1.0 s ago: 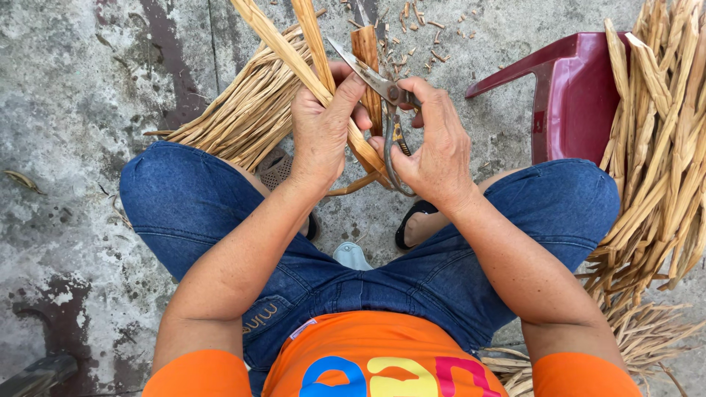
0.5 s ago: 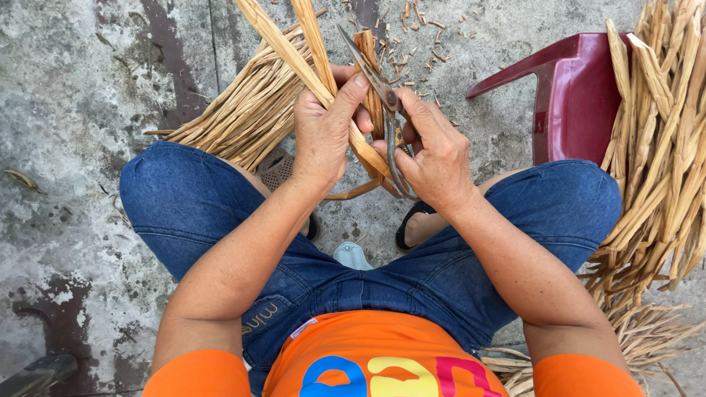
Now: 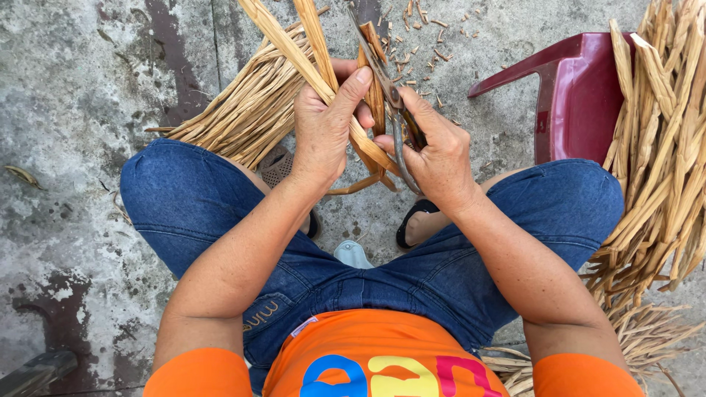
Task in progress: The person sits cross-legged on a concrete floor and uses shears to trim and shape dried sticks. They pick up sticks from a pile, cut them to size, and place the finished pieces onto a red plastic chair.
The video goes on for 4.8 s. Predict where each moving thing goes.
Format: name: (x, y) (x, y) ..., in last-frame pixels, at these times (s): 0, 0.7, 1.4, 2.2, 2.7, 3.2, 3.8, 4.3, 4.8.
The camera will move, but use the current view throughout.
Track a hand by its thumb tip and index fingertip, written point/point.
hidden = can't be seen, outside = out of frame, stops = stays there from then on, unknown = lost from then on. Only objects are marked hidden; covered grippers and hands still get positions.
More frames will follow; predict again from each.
metal shears: (393, 96) (399, 94) (398, 95) (394, 102) (392, 102) (398, 100) (424, 73) hidden hidden
single brown dried stalk: (377, 117) (381, 117) (375, 122) (374, 123) (376, 127) (377, 127) (395, 125) (663, 138) hidden
left hand: (363, 76)/(363, 72) (359, 76)/(365, 68) (364, 79)/(365, 61) (362, 79)/(364, 64) (362, 80)/(364, 66) (363, 81)/(365, 67) (359, 71)/(358, 54) (331, 57)/(344, 46) (337, 66)/(356, 56)
right hand: (377, 140)/(403, 86) (370, 148)/(405, 81) (373, 149)/(402, 87) (368, 152)/(398, 88) (369, 152)/(394, 92) (380, 142)/(392, 98) (396, 111)/(413, 68) outside outside

